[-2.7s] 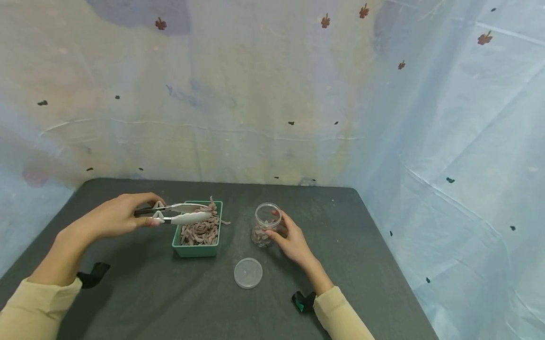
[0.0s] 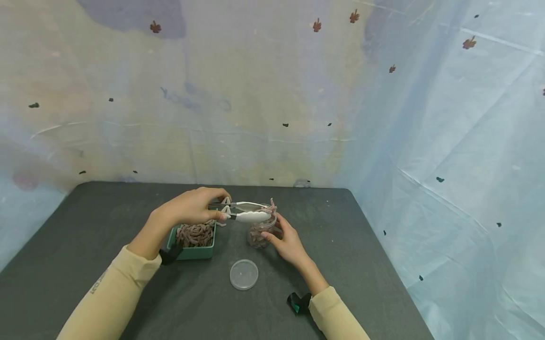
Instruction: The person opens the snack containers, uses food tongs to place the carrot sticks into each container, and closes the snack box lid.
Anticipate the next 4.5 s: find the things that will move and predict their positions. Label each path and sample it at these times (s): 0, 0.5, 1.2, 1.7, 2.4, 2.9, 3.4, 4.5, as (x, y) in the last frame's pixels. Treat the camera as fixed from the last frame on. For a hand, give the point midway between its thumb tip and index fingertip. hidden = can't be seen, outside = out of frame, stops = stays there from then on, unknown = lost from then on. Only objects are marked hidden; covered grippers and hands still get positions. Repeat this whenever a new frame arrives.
white-tipped food tongs: (237, 211) (236, 211) (226, 203) (199, 207) (175, 223) (178, 222) hidden (180, 222)
bunch of brownish carrot sticks: (270, 210) (264, 224) hidden hidden hidden hidden hidden hidden
left hand: (225, 210) (226, 212) (214, 203) (188, 206) (169, 221) (173, 216) unknown

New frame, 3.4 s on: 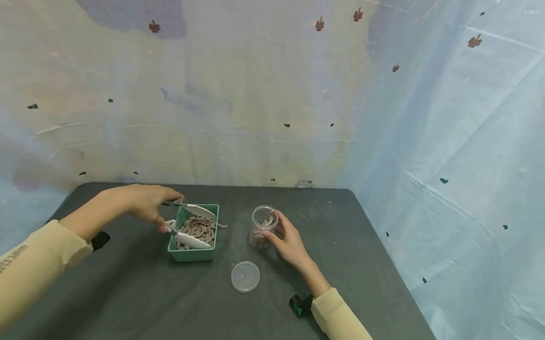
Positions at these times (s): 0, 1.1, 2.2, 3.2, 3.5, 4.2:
bunch of brownish carrot sticks: hidden hidden (202, 236) (201, 234) (201, 231) (203, 218)

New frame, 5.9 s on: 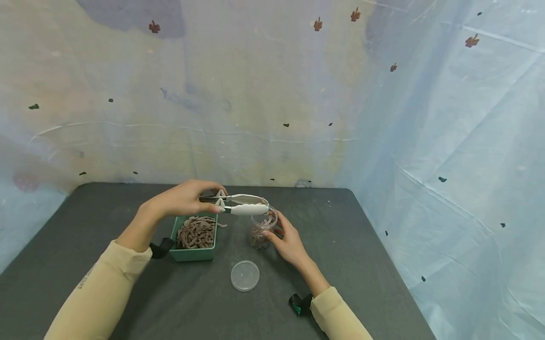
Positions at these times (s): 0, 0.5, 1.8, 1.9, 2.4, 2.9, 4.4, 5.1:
white-tipped food tongs: (231, 203) (237, 208) (202, 203) (195, 204) (170, 215) (171, 224) (181, 225) (180, 225)
left hand: (220, 204) (228, 207) (193, 204) (186, 205) (163, 215) (164, 218) (175, 222) (175, 226)

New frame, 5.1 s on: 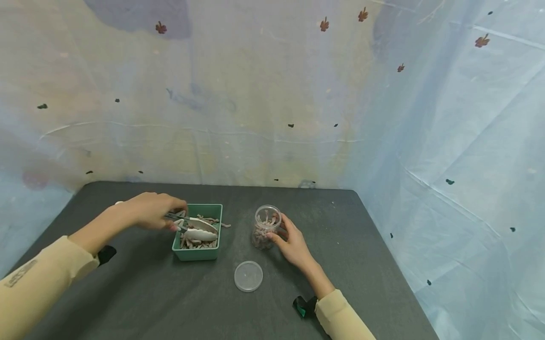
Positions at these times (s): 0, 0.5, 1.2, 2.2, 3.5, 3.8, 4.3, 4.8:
white-tipped food tongs: (185, 225) (181, 227) (177, 222) (196, 202) (239, 208) (240, 208) (233, 207) (202, 206)
bunch of brownish carrot sticks: (209, 232) (208, 233) (209, 227) (232, 207) (272, 217) (272, 221) hidden hidden
left hand: (180, 225) (176, 227) (167, 223) (185, 204) (230, 207) (231, 208) (223, 206) (190, 206)

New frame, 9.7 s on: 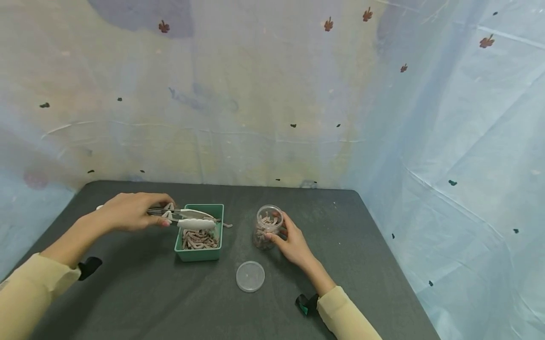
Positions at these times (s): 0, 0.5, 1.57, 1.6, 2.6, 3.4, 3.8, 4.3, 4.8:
white-tipped food tongs: (179, 216) (179, 212) (217, 197) (219, 197) (241, 202) (241, 203) (221, 199) (187, 201) (170, 222)
bunch of brownish carrot sticks: (210, 221) (213, 216) (253, 204) (255, 204) (272, 216) (271, 222) hidden hidden hidden
left hand: (169, 218) (169, 211) (206, 194) (207, 194) (232, 201) (232, 201) (210, 196) (177, 199) (164, 216)

